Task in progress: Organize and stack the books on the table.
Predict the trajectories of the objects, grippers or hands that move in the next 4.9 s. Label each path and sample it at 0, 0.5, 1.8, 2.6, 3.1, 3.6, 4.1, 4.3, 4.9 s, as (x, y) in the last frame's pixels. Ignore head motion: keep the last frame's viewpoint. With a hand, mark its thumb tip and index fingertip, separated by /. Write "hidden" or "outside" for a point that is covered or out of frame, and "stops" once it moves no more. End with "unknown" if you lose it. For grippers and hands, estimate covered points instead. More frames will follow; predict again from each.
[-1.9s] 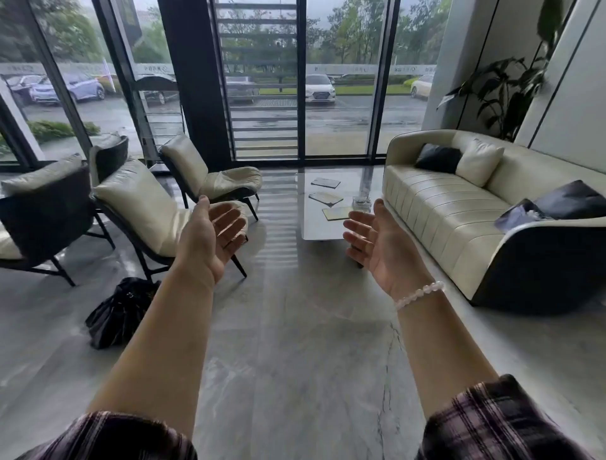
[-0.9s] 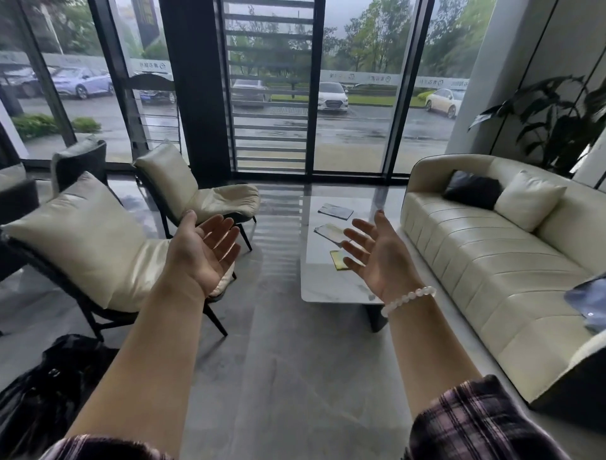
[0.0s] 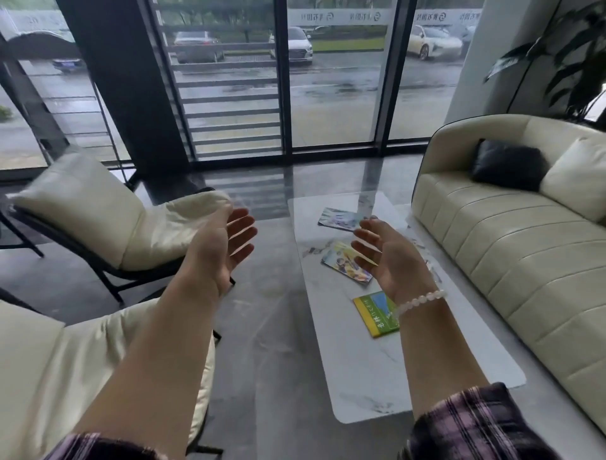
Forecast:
green and yellow magazine with river picture: (380, 313) (380, 313) (380, 313) (389, 305) (385, 280) (349, 260) (349, 264) (350, 261) (337, 230)
green magazine with deer cover and guitar picture on back: (347, 263) (347, 263) (347, 263) (347, 263) (347, 263) (347, 263) (347, 263) (360, 256) (343, 226)
left hand: (231, 205)/(251, 211) (290, 166)/(297, 169) (379, 259)/(381, 263) (398, 279)/(402, 279) (384, 263)/(382, 266) (347, 241)/(347, 243) (345, 250)/(350, 244) (347, 245)/(349, 245) (332, 218)/(332, 218)
right hand: (369, 218)/(356, 222) (363, 178)/(350, 187) (415, 287)/(409, 294) (402, 315)/(410, 314) (396, 277)/(393, 273) (368, 259)/(368, 255) (369, 260)/(372, 258) (370, 260)/(373, 254) (357, 229)/(355, 224)

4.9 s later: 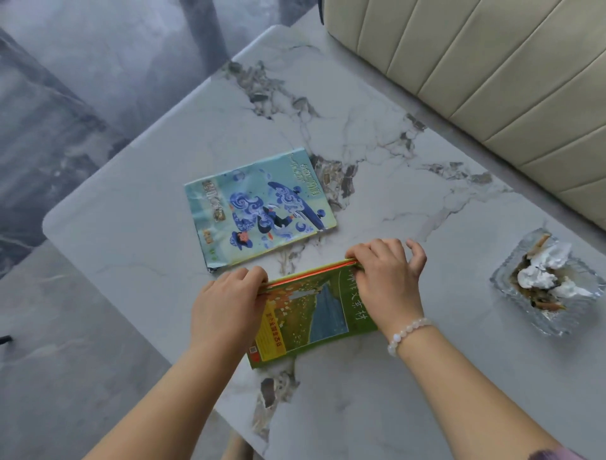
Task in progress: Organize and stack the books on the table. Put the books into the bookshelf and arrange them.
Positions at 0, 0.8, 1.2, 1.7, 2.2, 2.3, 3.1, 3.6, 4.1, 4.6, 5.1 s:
green and yellow magazine with river picture: (308, 311) (253, 224) (249, 222) (215, 165) hidden hidden hidden hidden hidden hidden hidden
green magazine with deer cover and guitar picture on back: (308, 273) (247, 175) (244, 173) (208, 138) hidden hidden hidden hidden hidden hidden hidden
magazine with light blue back and astronaut cover: (260, 209) (260, 209) (257, 168) (226, 136) hidden hidden hidden hidden hidden hidden hidden
left hand: (266, 288)/(264, 284) (208, 190)/(206, 180) (202, 189)/(207, 165) (143, 172)/(148, 158) unknown
right hand: (364, 271)/(350, 260) (285, 172)/(274, 161) (281, 173)/(271, 158) (252, 136)/(281, 97) unknown

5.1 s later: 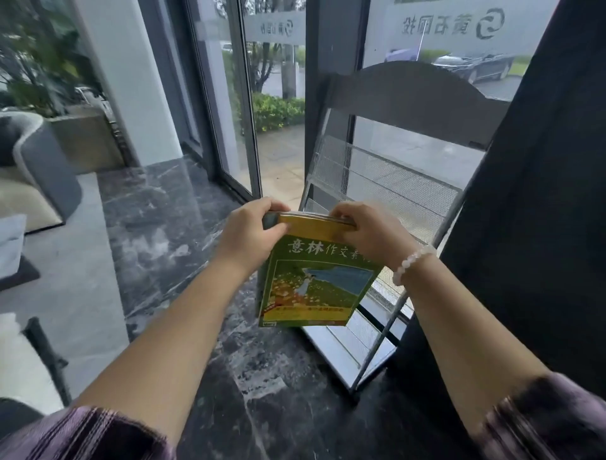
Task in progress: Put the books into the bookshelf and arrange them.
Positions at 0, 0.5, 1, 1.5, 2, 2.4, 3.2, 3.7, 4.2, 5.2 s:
green and yellow magazine with river picture: (314, 273) (289, 205) (298, 222) (297, 253) (291, 261) (294, 263) (319, 289) (320, 293) (333, 305) (340, 313)
magazine with light blue back and astronaut cover: (270, 223) (281, 236) (286, 242) (288, 245) (285, 249) (286, 251) (298, 271) stops
left hand: (290, 221)/(290, 210) (283, 177)/(287, 173) (292, 203)/(299, 201) (295, 235)/(300, 233) (291, 243)/(295, 240) (288, 241)/(296, 240) (293, 250)/(300, 250) (309, 268)/(316, 262) (322, 279)/(331, 267) (318, 260)/(321, 260)
right hand: (334, 232)/(326, 223) (308, 192)/(307, 186) (309, 214)/(310, 212) (306, 245)/(307, 244) (301, 256)/(305, 247) (309, 268)/(315, 255) (330, 286)/(331, 282) (333, 288)/(334, 279) (348, 303)/(348, 291) (337, 296)/(343, 289)

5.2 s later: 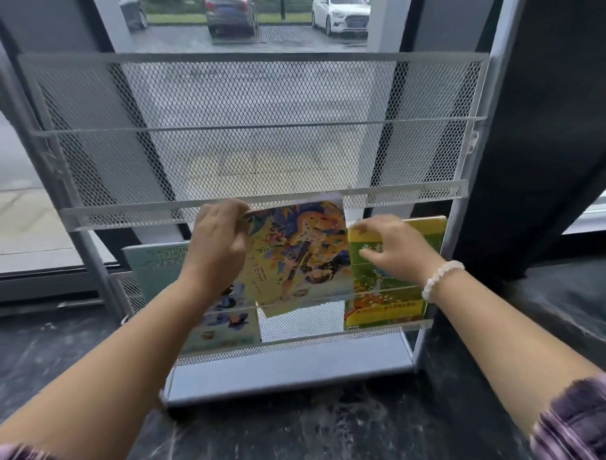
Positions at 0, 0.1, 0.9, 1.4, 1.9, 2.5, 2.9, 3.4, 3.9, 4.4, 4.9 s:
green magazine with deer cover and guitar picture on back: (297, 253) (279, 240) (259, 181) (230, 10) (248, 159) (286, 238) (294, 263) (298, 288) (291, 289) (289, 294) (289, 294)
magazine with light blue back and astronaut cover: (197, 302) (197, 302) (197, 302) (197, 302) (197, 302) (197, 302) (197, 302) (197, 302) (185, 298) (157, 223) (212, 185)
left hand: (241, 217)/(248, 213) (216, 210)/(223, 211) (208, 205)/(222, 190) (148, 59)/(152, 52) (200, 157)/(202, 152) (242, 227)/(247, 217) (248, 244)/(254, 243) (220, 255)/(220, 238) (186, 237)/(194, 239) (82, 133)/(93, 131) (66, 156)/(157, 232)
right hand: (358, 250)/(351, 227) (325, 257)/(318, 238) (297, 170)/(291, 171) outside/(337, 22) (316, 102)/(315, 82) (330, 201)/(323, 181) (340, 225)/(333, 216) (345, 256)/(340, 254) (299, 242)/(314, 232) (209, 201)/(201, 203) (216, 136)/(204, 128)

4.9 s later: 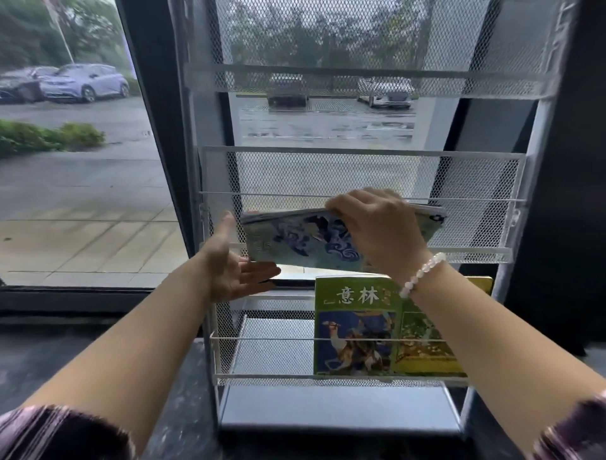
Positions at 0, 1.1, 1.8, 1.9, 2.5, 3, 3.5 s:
magazine with light blue back and astronaut cover: (331, 239) (289, 240) (286, 264) (285, 273) (267, 317) (259, 324) (261, 322)
left hand: (233, 212)/(269, 266) (219, 199)/(229, 190) (240, 269)/(244, 267) (247, 265)/(249, 264) (228, 305)/(232, 307) (226, 312)/(222, 309) (275, 284)/(276, 268)
right hand: (335, 208)/(329, 203) (349, 232)/(378, 204) (327, 215)/(318, 209) (318, 225)/(308, 222) (294, 273)/(285, 266) (302, 284)/(288, 272) (348, 276)/(345, 277)

